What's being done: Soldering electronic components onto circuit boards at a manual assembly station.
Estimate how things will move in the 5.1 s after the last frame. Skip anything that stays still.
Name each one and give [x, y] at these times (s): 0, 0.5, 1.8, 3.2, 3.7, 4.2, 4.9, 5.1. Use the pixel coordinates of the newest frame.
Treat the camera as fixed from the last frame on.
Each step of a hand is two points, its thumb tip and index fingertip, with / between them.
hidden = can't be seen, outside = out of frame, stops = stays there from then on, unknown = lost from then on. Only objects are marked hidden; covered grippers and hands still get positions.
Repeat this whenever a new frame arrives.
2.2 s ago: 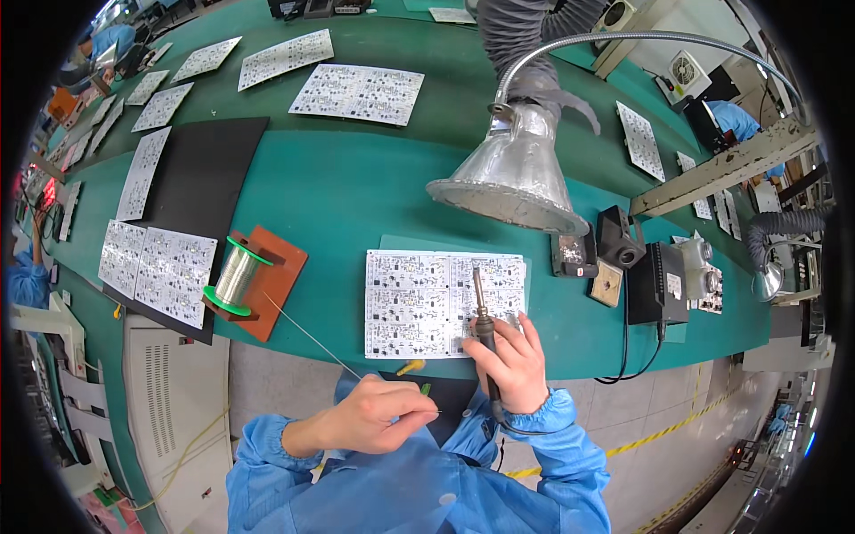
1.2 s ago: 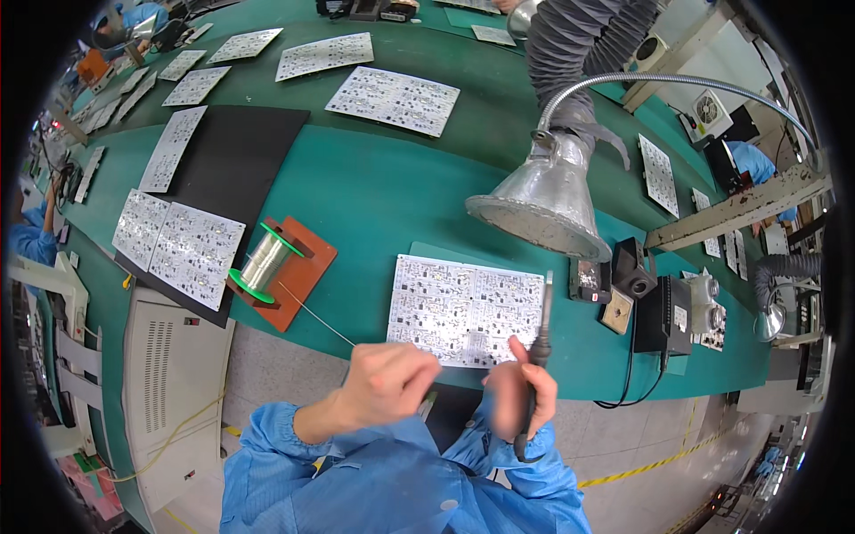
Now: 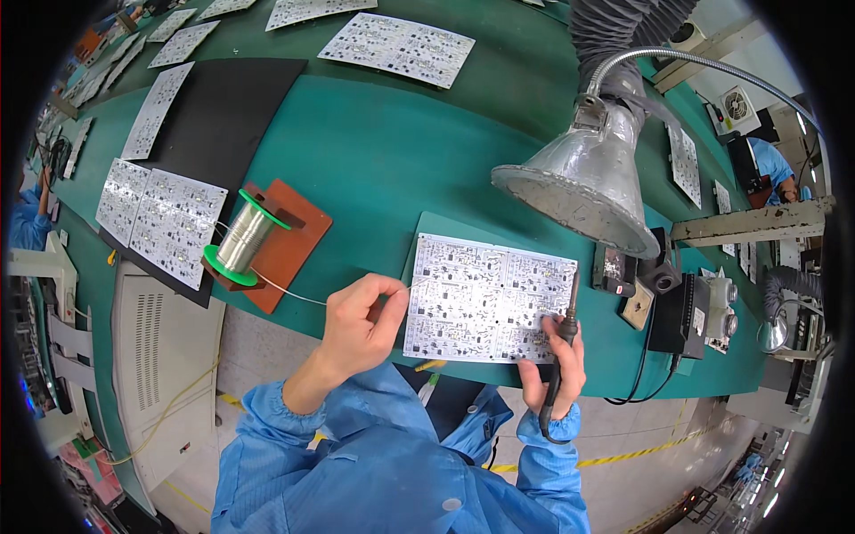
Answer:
soldering iron: [565, 334] [526, 344] [491, 386] [478, 379] [479, 385] [470, 385] [486, 346] [484, 342]
left hand: [401, 291]/[399, 297] [397, 328]/[389, 333] [393, 341]/[381, 350] [399, 335]/[390, 344] [396, 341]/[386, 347] [398, 339]/[388, 345] [412, 297]/[408, 297] [412, 299]/[408, 299]
right hand: [525, 356]/[552, 334] [521, 393]/[533, 352] [477, 402]/[492, 394] [463, 394]/[475, 387] [464, 399]/[476, 393] [462, 394]/[465, 392] [472, 361]/[484, 352] [469, 358]/[481, 348]

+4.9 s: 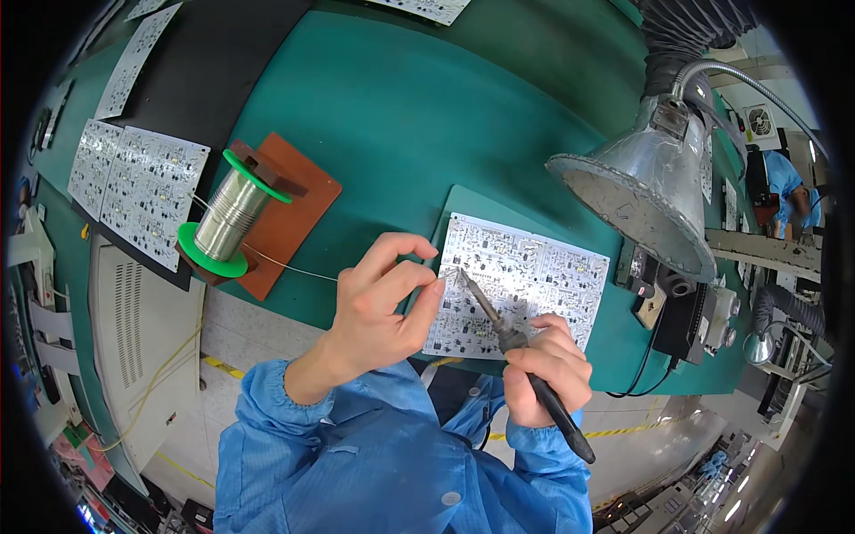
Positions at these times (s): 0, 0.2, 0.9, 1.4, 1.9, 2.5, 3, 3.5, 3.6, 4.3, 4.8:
soldering iron: [518, 350] [516, 345] [527, 343] [546, 329] [528, 303] [547, 309] [627, 322] [584, 335] [589, 337] [547, 394] [543, 394]
solder wire: [301, 271] [302, 271] [297, 270] [300, 266] [306, 255] [300, 261] [294, 286] [287, 283] [286, 279] [342, 285] [338, 283]
left hand: [433, 284]/[429, 285] [432, 285]/[429, 286] [424, 284]/[424, 282] [433, 269]/[437, 264] [442, 237]/[443, 230] [431, 248]/[436, 245] [415, 300]/[414, 300] [396, 284]/[395, 286] [392, 284]/[394, 283] [482, 334]/[492, 335] [482, 334]/[492, 332]
right hand: [503, 367]/[514, 355] [501, 363]/[511, 351] [514, 355]/[522, 348] [533, 347]/[542, 336] [509, 320]/[521, 300] [533, 327]/[544, 309] [618, 331]/[637, 312] [548, 349]/[585, 329] [555, 353]/[587, 336] [535, 404]/[536, 402] [533, 405]/[532, 399]

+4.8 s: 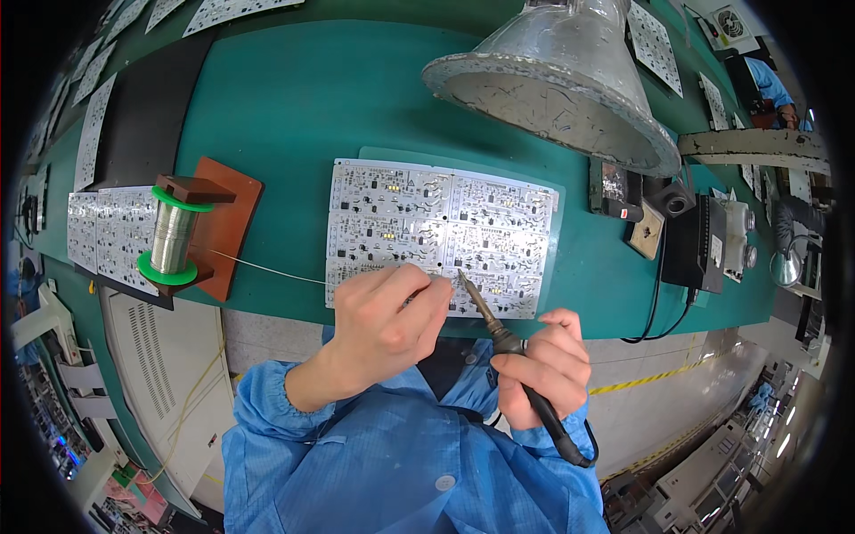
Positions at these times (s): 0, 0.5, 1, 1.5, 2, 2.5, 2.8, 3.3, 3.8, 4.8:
soldering iron: [513, 352] [531, 339] [529, 305] [525, 305] [548, 272] [534, 256] [534, 259] [630, 279] [614, 257] [620, 268]
solder wire: [274, 271] [273, 270] [275, 248] [275, 248] [274, 227] [274, 216] [272, 222] [223, 266] [228, 275] [288, 250]
left hand: [434, 294]/[441, 290] [430, 290]/[434, 284] [438, 254]/[444, 249] [435, 255]/[441, 250] [433, 222]/[442, 215] [438, 201]/[447, 193] [429, 203]/[438, 195] [332, 223]/[335, 214] [291, 223]/[296, 198] [374, 346]/[456, 336]
right hand: [502, 366]/[500, 359] [518, 355]/[522, 344] [514, 326]/[518, 310] [514, 323]/[514, 310] [537, 296]/[544, 276] [516, 276]/[525, 257] [521, 284]/[527, 263] [612, 304]/[632, 269] [597, 262]/[611, 238] [609, 266]/[623, 242]

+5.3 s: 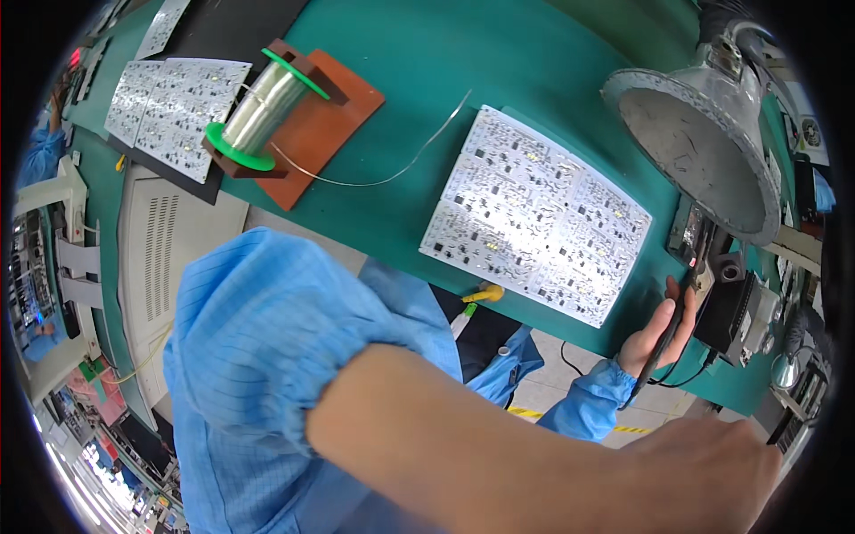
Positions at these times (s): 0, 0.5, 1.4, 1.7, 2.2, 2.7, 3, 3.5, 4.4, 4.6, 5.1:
soldering iron: [676, 310] [681, 304] [673, 308] [675, 305] [671, 300] [675, 335] [586, 369] [677, 348] [684, 324] [669, 323] [649, 329]
white circuit board panel: [537, 216] [537, 216] [537, 216] [537, 216] [537, 216] [537, 216] [537, 216] [537, 216] [570, 315] [561, 307] [545, 326]
right hand: [671, 304]/[690, 288] [669, 310]/[689, 296] [666, 302]/[684, 286] [664, 299]/[683, 286] [661, 296]/[679, 282] [652, 360]/[680, 328] [523, 428]/[556, 397] [649, 389]/[681, 352] [622, 336]/[683, 325] [604, 332]/[668, 324] [595, 322]/[644, 334]

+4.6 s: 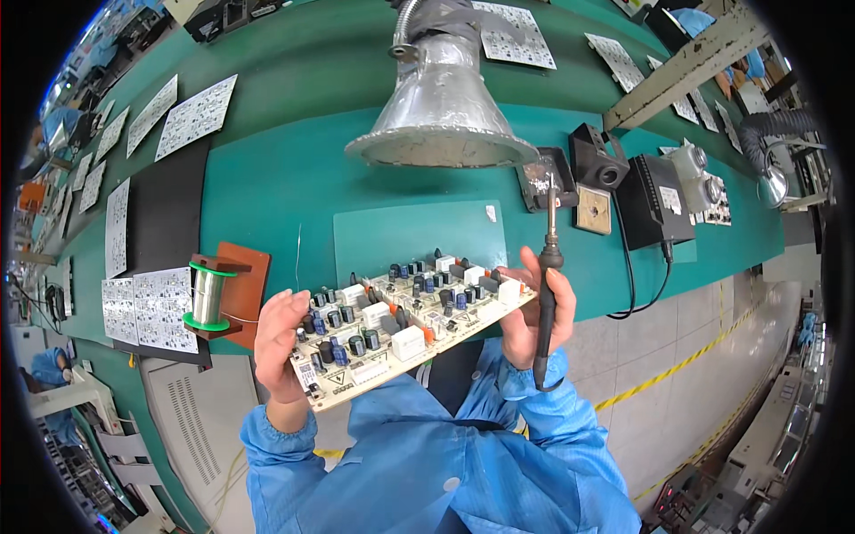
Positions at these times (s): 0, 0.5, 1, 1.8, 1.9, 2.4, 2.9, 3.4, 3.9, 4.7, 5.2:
soldering iron: [549, 267] [537, 284] [547, 288] [553, 278] [550, 279] [545, 280] [537, 284] [536, 287] [520, 290] [515, 296] [540, 303]
white circuit board panel: [407, 320] [407, 338] [432, 345] [438, 332] [431, 329] [409, 321] [396, 321] [389, 321] [379, 313] [366, 309] [368, 333]
left hand: [320, 342]/[289, 323] [331, 330]/[294, 306] [373, 354]/[335, 333] [365, 326]/[347, 307] [360, 323]/[341, 303] [342, 316]/[316, 291] [348, 355]/[335, 334] [349, 341]/[300, 298] [331, 328]/[286, 298] [345, 316]/[272, 293] [317, 331]/[262, 295]
right hand: [496, 314]/[548, 268] [493, 310]/[525, 292] [514, 316]/[530, 298] [521, 300]/[535, 288] [517, 300]/[533, 288] [505, 302]/[524, 294] [499, 306]/[514, 298] [493, 310]/[511, 303] [481, 311]/[497, 302] [461, 326]/[489, 313] [521, 328]/[500, 281]

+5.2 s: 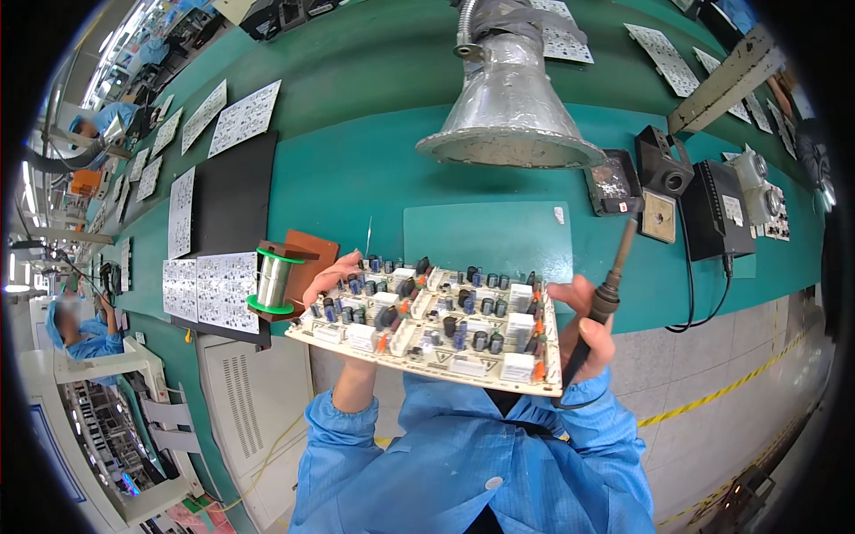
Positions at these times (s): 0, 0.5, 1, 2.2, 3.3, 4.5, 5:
soldering iron: [604, 304] [600, 300] [632, 289] [658, 267] [659, 271] [649, 275] [670, 276]
white circuit board panel: [434, 320] [425, 328] [270, 141] hidden [359, 68] stops
white circuit board panel: [561, 31] [561, 31] [561, 31] [561, 31] [561, 31] [488, 27] [275, 86]
left hand: [383, 316]/[330, 277] [337, 299]/[315, 290] [206, 155]/[194, 154] [277, 91]/[271, 73] [404, 81]/[407, 71] [415, 36]/[412, 39] [170, 175]/[186, 165]
right hand: [584, 328]/[567, 279] [576, 330]/[574, 269] [591, 311]/[621, 299] [626, 281]/[652, 264] [632, 289]/[652, 271] [619, 291]/[643, 275] [639, 296]/[662, 276]

